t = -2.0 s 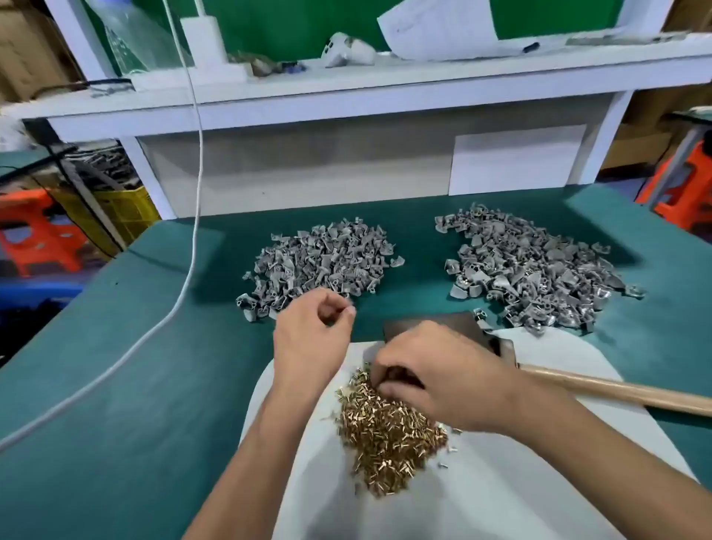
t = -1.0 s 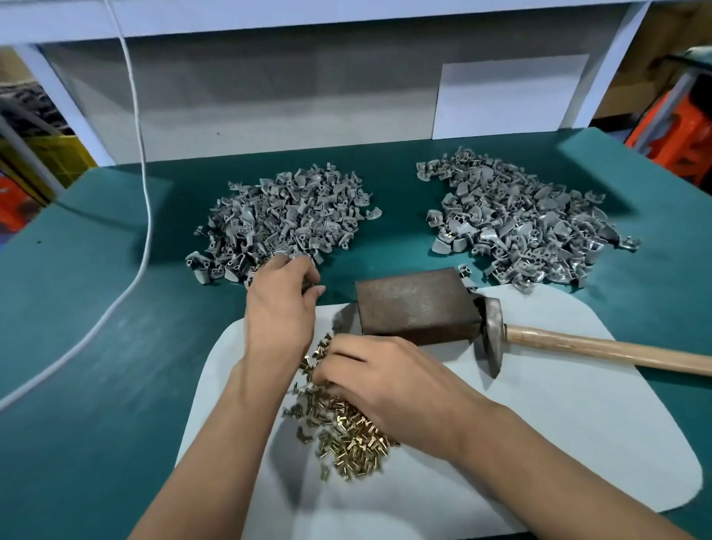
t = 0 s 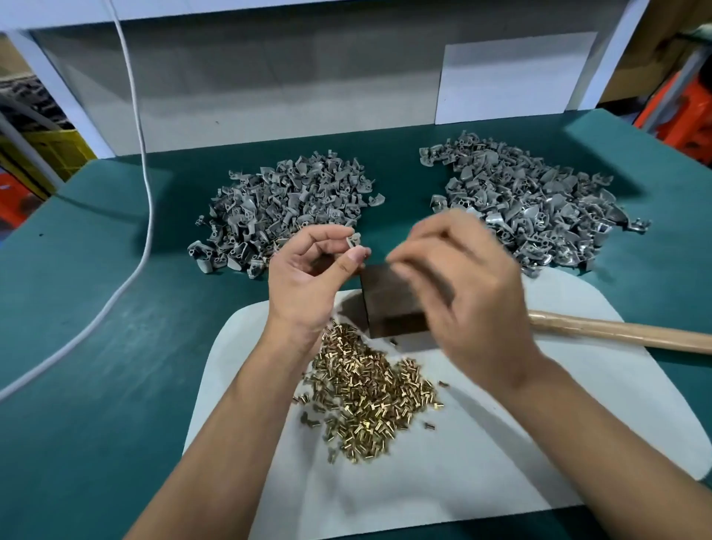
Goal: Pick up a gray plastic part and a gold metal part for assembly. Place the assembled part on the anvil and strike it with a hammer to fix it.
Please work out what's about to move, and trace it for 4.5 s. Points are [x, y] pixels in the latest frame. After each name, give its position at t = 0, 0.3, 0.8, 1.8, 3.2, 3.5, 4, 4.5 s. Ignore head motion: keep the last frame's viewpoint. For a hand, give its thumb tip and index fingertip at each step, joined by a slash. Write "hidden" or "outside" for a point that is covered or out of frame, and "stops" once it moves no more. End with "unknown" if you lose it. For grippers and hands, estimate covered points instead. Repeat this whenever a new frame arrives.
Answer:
hammer with wooden handle: [584, 328] [584, 328] [584, 328] [584, 328] [543, 328] [540, 252] [475, 212] [460, 230]
small gray plastic part: [354, 241] [367, 250] [378, 247] [393, 267] [420, 282] stops
small gold rivet: hidden hidden [429, 248] [403, 271] [419, 277] stops
left hand: [359, 256]/[349, 236] [370, 267]/[362, 244] [385, 263]/[373, 242] [404, 284]/[387, 265] [411, 285]/[408, 280] [406, 287]/[404, 280] stops
right hand: [403, 256]/[403, 255] [456, 244]/[447, 244] [439, 240]/[431, 238] [410, 263]/[403, 265] [526, 334]/[535, 317] [526, 256]/[527, 256] [461, 221]/[465, 240] [456, 226]/[470, 245]

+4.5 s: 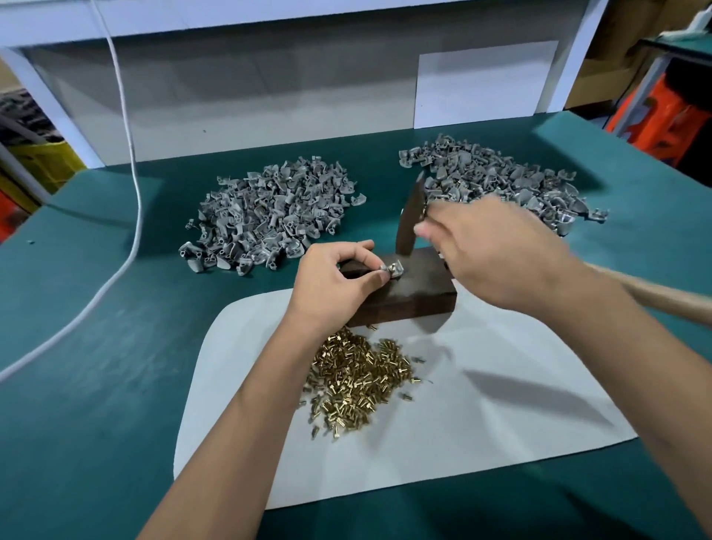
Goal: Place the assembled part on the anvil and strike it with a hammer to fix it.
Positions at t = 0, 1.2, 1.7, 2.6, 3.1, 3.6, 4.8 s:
hammer with wooden handle: [415, 213] [403, 222] [481, 271] [550, 308] [550, 308] [550, 308] [416, 220]
small gray plastic part: [395, 269] [395, 270] [390, 269] [396, 260] [400, 261] [401, 256] [397, 270]
left hand: [383, 278]/[381, 274] [383, 277]/[381, 274] [380, 270]/[385, 275] [391, 266]/[391, 254] [385, 257]/[385, 261] [389, 255]/[386, 247] [385, 276]/[385, 272]
right hand: [423, 216]/[438, 233] [407, 224]/[424, 237] [483, 280]/[504, 274] [396, 275]/[400, 251] [397, 268]/[395, 252] [393, 265]/[397, 248] [424, 226]/[436, 251]

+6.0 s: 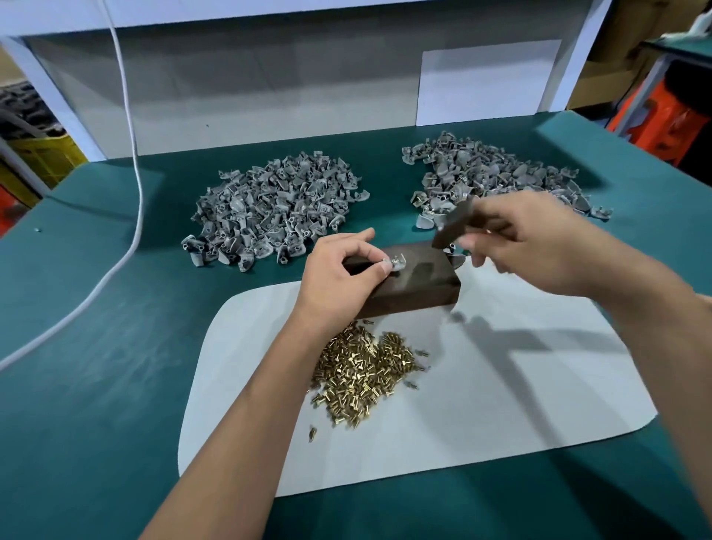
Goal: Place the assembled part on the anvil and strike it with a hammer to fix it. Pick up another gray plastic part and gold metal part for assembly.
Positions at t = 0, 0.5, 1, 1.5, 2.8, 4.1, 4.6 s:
hammer with wooden handle: [457, 223] [503, 295] [536, 300] stops
small gray plastic part: [397, 264] [398, 264] [404, 253] [407, 253] [469, 211] hidden hidden
small gray plastic part: hidden hidden hidden hidden [341, 219] [313, 231] [371, 239]
left hand: [385, 269]/[388, 264] [384, 264]/[389, 266] [389, 254]/[391, 248] [405, 261]/[401, 247] [335, 222]/[335, 212] [324, 240]/[313, 223] [383, 255]/[371, 230]
right hand: [458, 239]/[464, 249] [478, 274]/[474, 271] [400, 265]/[407, 244] [407, 261]/[405, 234] [462, 215]/[470, 202] [304, 340]/[305, 337] [401, 229]/[398, 227]

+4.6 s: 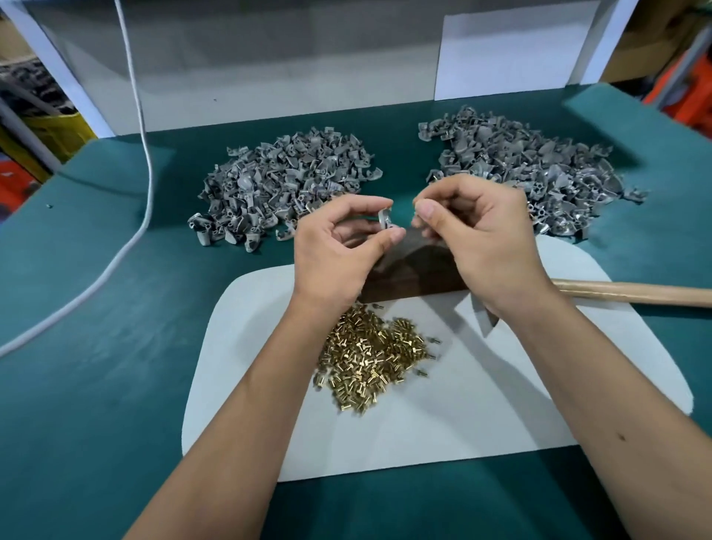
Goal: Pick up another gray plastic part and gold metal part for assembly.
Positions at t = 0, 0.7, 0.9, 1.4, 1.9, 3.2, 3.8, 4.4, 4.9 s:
small gray plastic part: [385, 219] [401, 224] [403, 225] [402, 231] [401, 230] [407, 231] [405, 226] [406, 237] [412, 244]
small gold rivet: [416, 208] [409, 221] [410, 223] [409, 227] [406, 228] [415, 230] [414, 231] [414, 241] [411, 242]
left hand: [397, 236]/[385, 209] [415, 245]/[399, 213] [413, 247]/[401, 213] [409, 249]/[401, 218] [408, 250]/[398, 219] [415, 249]/[404, 214] [403, 238]/[404, 212] [411, 261]/[405, 228] [405, 251]/[406, 240]
right hand: [418, 208]/[414, 205] [413, 216]/[407, 214] [414, 219]/[408, 215] [413, 222]/[407, 221] [413, 224]/[406, 222] [426, 226]/[421, 220] [424, 228]/[422, 231] [421, 238]/[419, 242] [454, 233]/[453, 237]

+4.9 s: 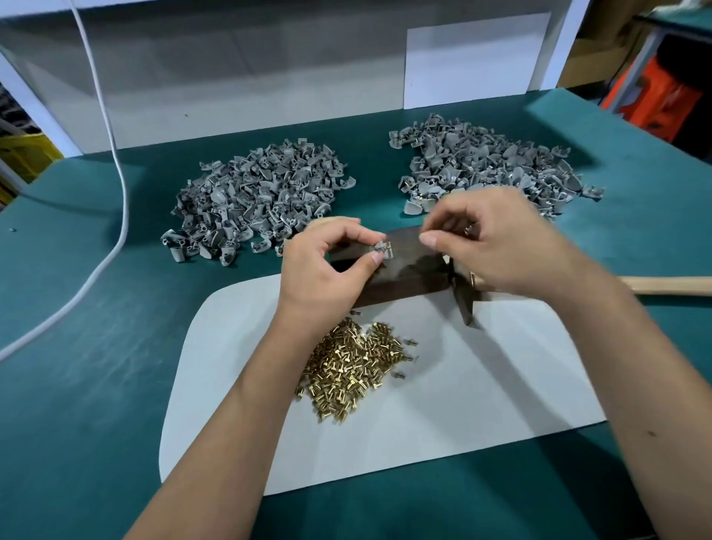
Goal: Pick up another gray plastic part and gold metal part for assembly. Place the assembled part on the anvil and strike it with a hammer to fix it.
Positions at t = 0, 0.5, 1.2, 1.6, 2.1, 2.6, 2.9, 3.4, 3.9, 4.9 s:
hammer with wooden handle: [478, 287] [474, 263] [391, 214] [397, 198] [386, 215] [388, 206] [393, 186] [466, 236] [553, 303] [553, 303]
small gray plastic part: [383, 249] [381, 256] [380, 258] [382, 255] [379, 260] [380, 255] [380, 253] [376, 252] [381, 257] [346, 251]
left hand: [377, 256]/[377, 246] [371, 261]/[373, 255] [373, 263]/[374, 255] [373, 261]/[374, 255] [373, 263]/[371, 254] [373, 261]/[373, 252] [372, 261]/[371, 251] [366, 253]/[372, 252] [370, 256]/[374, 259] [278, 255]/[285, 244]
right hand: [422, 237]/[422, 241] [487, 271]/[487, 265] [401, 226]/[425, 250] [409, 202]/[434, 226] [388, 227]/[406, 236] [392, 214]/[403, 225] [395, 195]/[405, 209] [464, 254]/[476, 255] [443, 242]/[448, 240] [346, 257]/[340, 250]

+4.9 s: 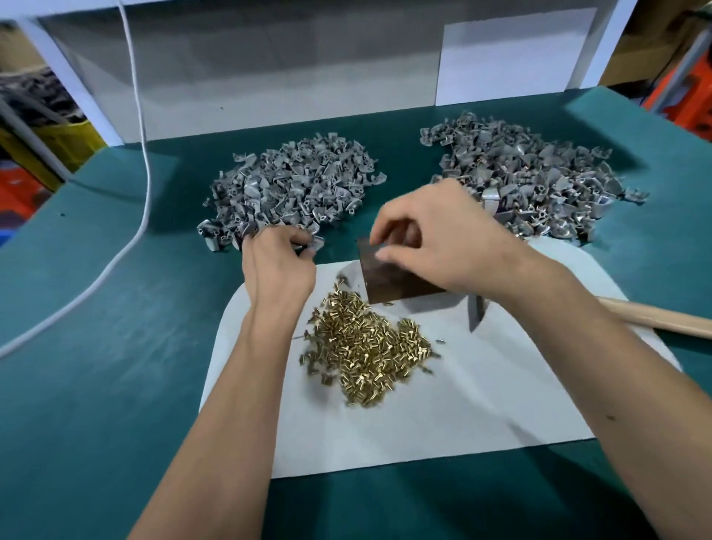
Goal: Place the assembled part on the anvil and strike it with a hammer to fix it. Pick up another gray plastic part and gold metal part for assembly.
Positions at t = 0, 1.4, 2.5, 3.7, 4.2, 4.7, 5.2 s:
small gray plastic part: [314, 244] [266, 221] [377, 209] [405, 221] [411, 224] [410, 225] [405, 219]
left hand: [307, 249]/[314, 238] [256, 219]/[257, 221] [366, 202]/[369, 199] [393, 222]/[404, 208] [404, 228]/[409, 206] [403, 227]/[406, 210] [396, 220]/[403, 208]
right hand: [377, 254]/[372, 246] [268, 378]/[286, 364] [444, 209]/[438, 210] [418, 223]/[422, 210] [421, 223]/[427, 214] [424, 225]/[429, 223] [421, 218]/[420, 212]

